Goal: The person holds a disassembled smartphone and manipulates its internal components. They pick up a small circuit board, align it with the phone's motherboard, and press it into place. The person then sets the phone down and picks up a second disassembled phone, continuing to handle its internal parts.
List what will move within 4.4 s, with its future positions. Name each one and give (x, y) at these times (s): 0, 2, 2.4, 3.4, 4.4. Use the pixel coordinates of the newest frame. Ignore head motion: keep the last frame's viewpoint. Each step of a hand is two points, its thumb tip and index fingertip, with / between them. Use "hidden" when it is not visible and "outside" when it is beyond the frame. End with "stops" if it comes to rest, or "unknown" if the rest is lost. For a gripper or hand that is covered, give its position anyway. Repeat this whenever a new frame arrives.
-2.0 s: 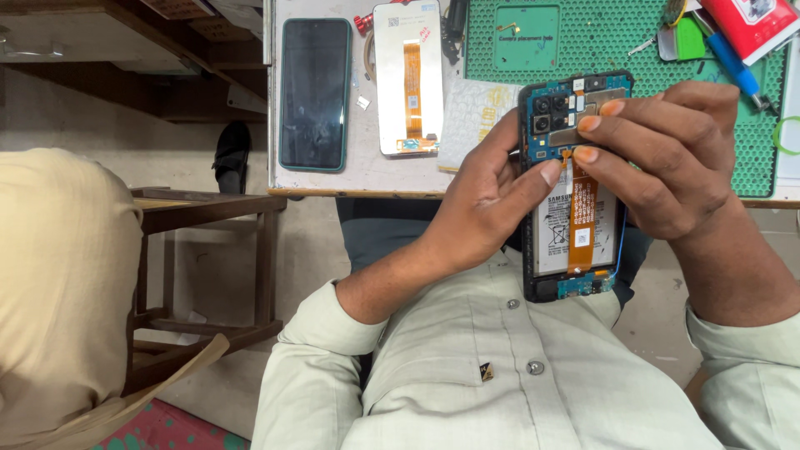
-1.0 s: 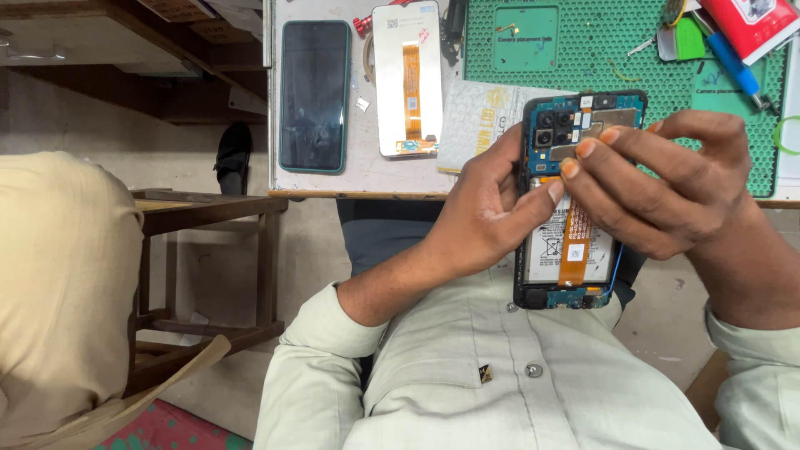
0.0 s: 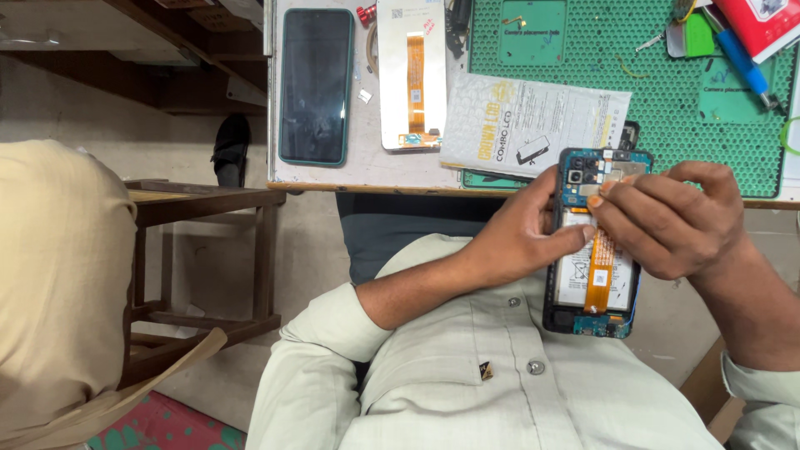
disassembled smartphone with orange ribbon cable: (598, 241) (385, 104) (374, 104) (359, 100) (521, 114)
white Combo LCD packet: (535, 127) (579, 71) (573, 43) stops
left hand: (590, 233)/(595, 177) (362, 106)/(336, 62) (349, 103)/(324, 72) (331, 100)/(307, 74) (491, 123)/(467, 84)
right hand: (600, 209)/(591, 197) (621, 92)/(637, 67) (558, 155)/(566, 145) (557, 155)/(572, 152) (569, 182)/(604, 68)

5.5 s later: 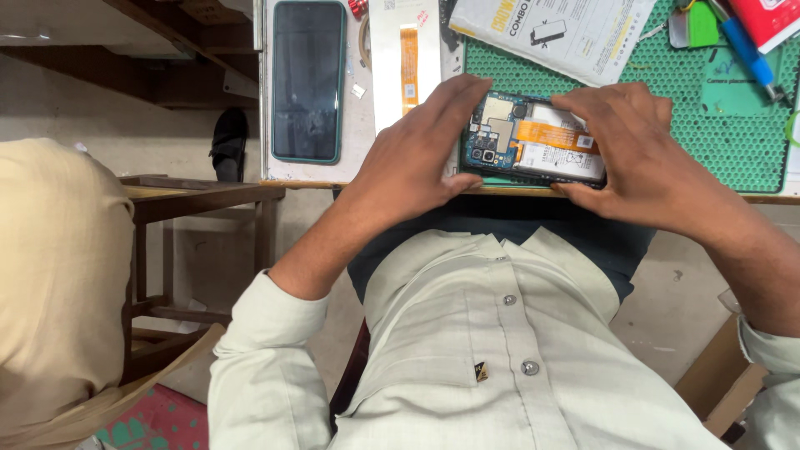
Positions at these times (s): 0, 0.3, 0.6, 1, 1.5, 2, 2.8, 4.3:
disassembled smartphone with orange ribbon cable: (540, 140) (539, 144) (570, 116) (557, 85) (523, 109) (550, 133) (547, 130) (537, 140)
left hand: (476, 180)/(482, 75) (474, 180)/(488, 79) (477, 164)/(461, 63) (505, 130)/(494, 73) (528, 132)/(523, 108) (551, 159)/(545, 123) (547, 155)/(542, 116) (515, 94)/(524, 117)
right hand: (567, 195)/(558, 102) (564, 194)/(556, 106) (590, 172)/(611, 76) (551, 155)/(612, 58) (544, 144)/(579, 82) (562, 114)/(555, 114) (596, 65)/(594, 59) (566, 98)/(568, 82)

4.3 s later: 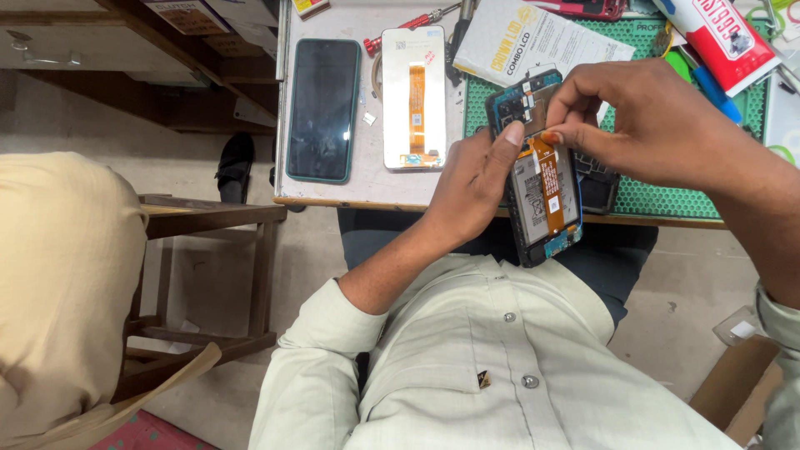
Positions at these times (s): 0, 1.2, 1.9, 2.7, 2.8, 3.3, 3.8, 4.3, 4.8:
disassembled smartphone with orange ribbon cable: (535, 169) (526, 162) (520, 94) (474, 89) (465, 87) (478, 77) (479, 74) (497, 82) (500, 82)
left hand: (516, 128)/(523, 149) (497, 118)/(517, 141) (534, 164)/(518, 90) (504, 161)/(475, 92) (498, 163)/(475, 94) (517, 153)/(490, 78) (520, 156)/(505, 84) (526, 160)/(510, 90) (528, 162)/(513, 88)
right hand: (560, 133)/(561, 120) (541, 122)/(548, 110) (573, 182)/(585, 141) (549, 166)/(534, 142) (551, 165)/(535, 140) (545, 155)/(541, 135) (560, 175)/(537, 141) (561, 177)/(547, 144) (563, 177)/(550, 142)

